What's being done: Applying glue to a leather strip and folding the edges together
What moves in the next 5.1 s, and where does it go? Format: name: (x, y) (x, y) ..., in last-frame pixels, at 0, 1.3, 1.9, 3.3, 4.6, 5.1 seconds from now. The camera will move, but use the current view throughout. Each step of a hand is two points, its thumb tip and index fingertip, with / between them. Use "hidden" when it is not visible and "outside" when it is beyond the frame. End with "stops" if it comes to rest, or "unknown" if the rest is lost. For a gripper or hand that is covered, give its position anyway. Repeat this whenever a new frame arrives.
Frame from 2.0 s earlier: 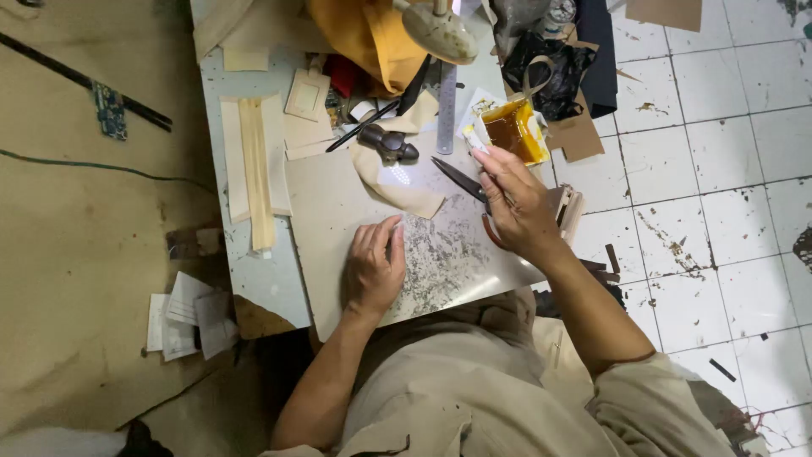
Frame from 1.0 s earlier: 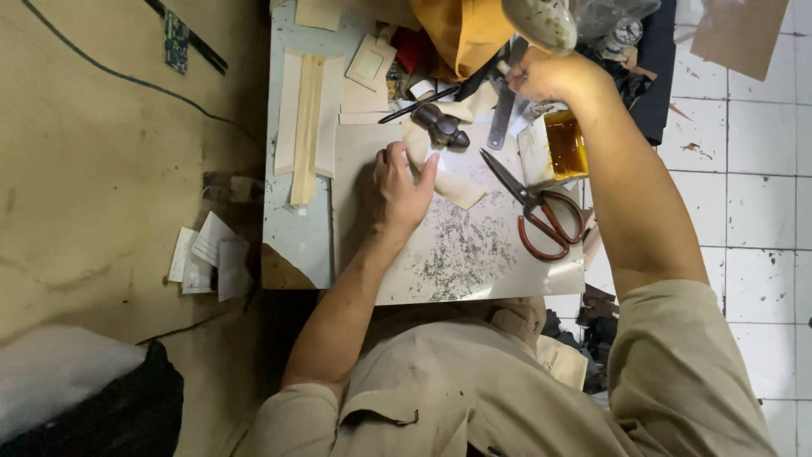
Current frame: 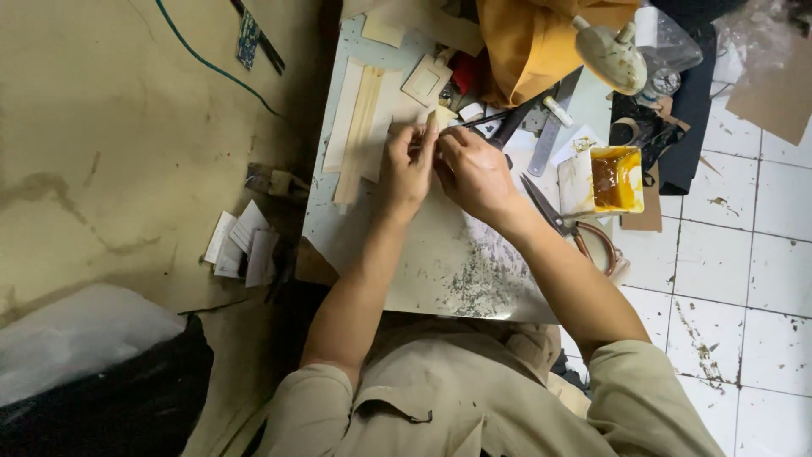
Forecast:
curved cream leather piece: (429, 124) (437, 107) stops
yellow glue container: (604, 182) (613, 179) (625, 104) (610, 119) stops
long cream leather strip: hidden hidden hidden (663, 9) (584, 84) (695, 334)
left hand: (437, 123)/(438, 135) (529, 195)/(508, 210) (560, 216)/(554, 182) (500, 139)/(509, 133) (378, 73)/(394, 10) (490, 264)/(525, 200)
right hand: (438, 162)/(443, 156) (581, 204)/(657, 178) (596, 130)/(660, 105) (697, 13)/outside unknown

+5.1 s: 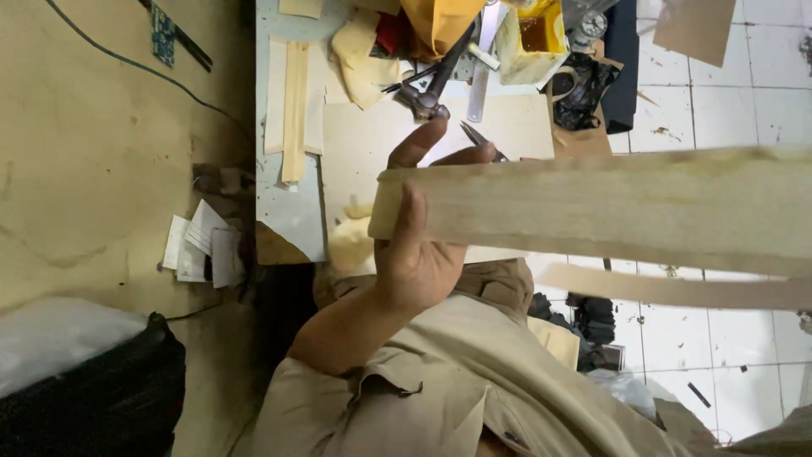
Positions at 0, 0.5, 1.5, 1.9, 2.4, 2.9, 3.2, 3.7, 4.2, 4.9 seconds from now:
long cream leather strip: (596, 209) (537, 211) (439, 213) (390, 199) (432, 224) (490, 235) (483, 236) (480, 241) (474, 243) (476, 249)
crumpled beige scrap: (349, 241) (345, 260) (321, 254) (323, 250) (317, 225) (289, 85) (308, 50) (324, 138) (359, 257) (326, 315)
left hand: (409, 188)/(435, 126) (418, 210)/(429, 180) (381, 196)/(381, 169) (402, 269)/(375, 248) (288, 246)/(293, 236) (278, 102)/(276, 103) (304, 66)/(304, 50) (308, 140)/(317, 124) (341, 253)/(354, 237) (308, 316)/(315, 300)

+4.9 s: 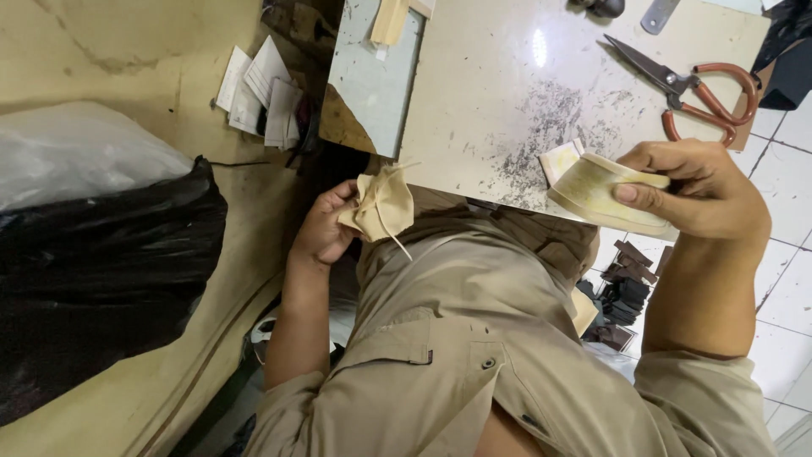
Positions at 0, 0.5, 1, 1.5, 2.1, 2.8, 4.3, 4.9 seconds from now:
long cream leather strip: (603, 196) (606, 187) (613, 186) (616, 172) (601, 163) (565, 151) (614, 156) (620, 154)
crumpled beige scrap: (379, 206) (407, 196) hidden hidden hidden hidden hidden hidden
left hand: (362, 200)/(372, 185) (398, 177)/(401, 171) (325, 63)/(327, 55) outside (523, 167)/(507, 151) (480, 120)/(479, 109) (464, 118)/(452, 113) (466, 121)/(454, 116)
right hand: (621, 196)/(616, 200) (631, 193)/(626, 198) (632, 184)/(624, 192) (633, 176)/(624, 179) (668, 184)/(654, 179) (508, 172)/(532, 111) (498, 124)/(501, 120) (499, 124)/(498, 125)

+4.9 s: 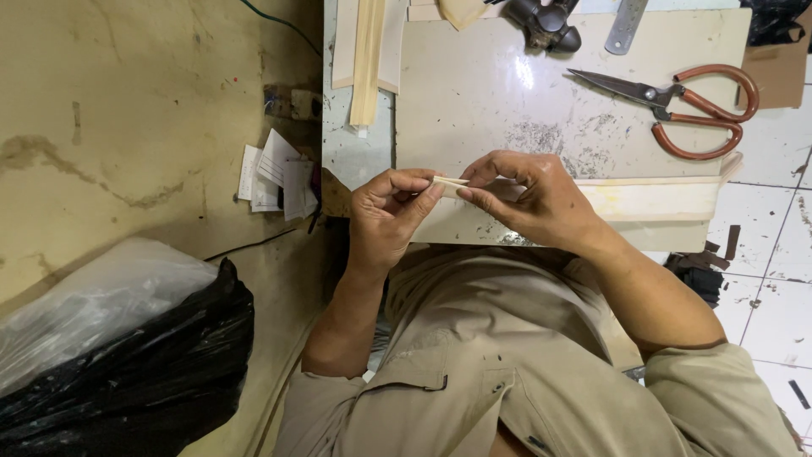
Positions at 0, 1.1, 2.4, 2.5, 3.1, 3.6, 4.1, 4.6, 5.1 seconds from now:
long cream leather strip: (594, 199) (589, 194) (589, 198) (589, 198) (587, 204) (612, 197) (618, 197) (616, 198) (627, 193)
left hand: (441, 189)/(430, 186) (437, 193)/(424, 190) (441, 201)/(428, 197) (440, 202)/(428, 198) (440, 197)/(406, 186) (435, 189)/(401, 183) (437, 194)/(407, 189) (470, 211)/(458, 182) (467, 192)/(465, 183)
right hand: (467, 194)/(467, 194) (467, 194)/(460, 182) (460, 198)/(452, 194) (459, 199)/(451, 197) (456, 204)/(451, 198) (487, 208)/(481, 196) (491, 205)/(481, 199) (493, 208)/(483, 203) (513, 203)/(523, 191)

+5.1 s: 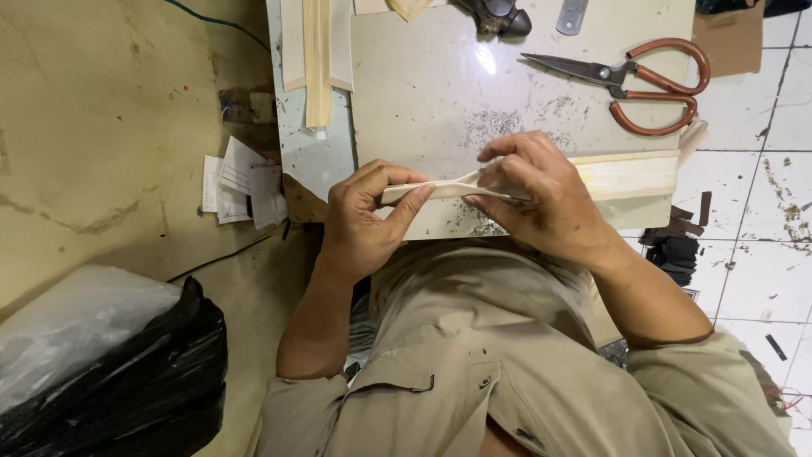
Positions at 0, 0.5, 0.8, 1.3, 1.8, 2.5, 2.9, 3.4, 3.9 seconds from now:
long cream leather strip: (586, 176) (582, 177) (579, 179) (592, 177) (591, 180) (592, 182) (592, 183) (583, 188) (571, 193)
left hand: (428, 188)/(425, 179) (433, 192)/(437, 181) (432, 196)/(437, 186) (429, 199)/(434, 192) (428, 198)/(432, 192) (428, 200)/(432, 194) (429, 201)/(432, 195) (429, 206)/(436, 200) (425, 209)/(428, 203)
right hand: (477, 196)/(484, 182) (472, 198)/(475, 197) (470, 207)/(473, 205) (479, 202)/(478, 178) (466, 206)/(463, 190) (465, 205)/(461, 196) (466, 206)/(460, 199) (456, 208)/(448, 204) (448, 209)/(442, 209)

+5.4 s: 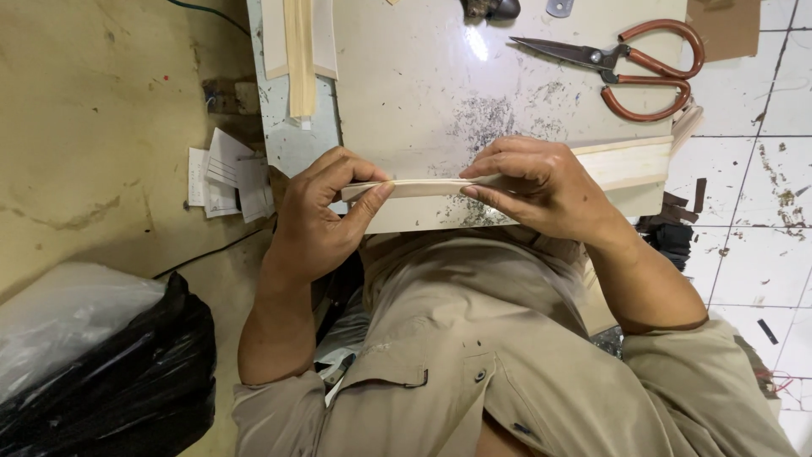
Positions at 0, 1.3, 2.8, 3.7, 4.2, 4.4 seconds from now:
left hand: (386, 184)/(388, 181) (382, 190)/(385, 188) (409, 188)/(408, 188) (413, 191)/(410, 191) (415, 180)/(414, 180) (418, 179)/(416, 183)
right hand: (467, 190)/(459, 181) (451, 197)/(443, 196) (462, 194)/(452, 187) (459, 197)/(448, 195) (464, 187)/(457, 187) (466, 187)/(460, 188)

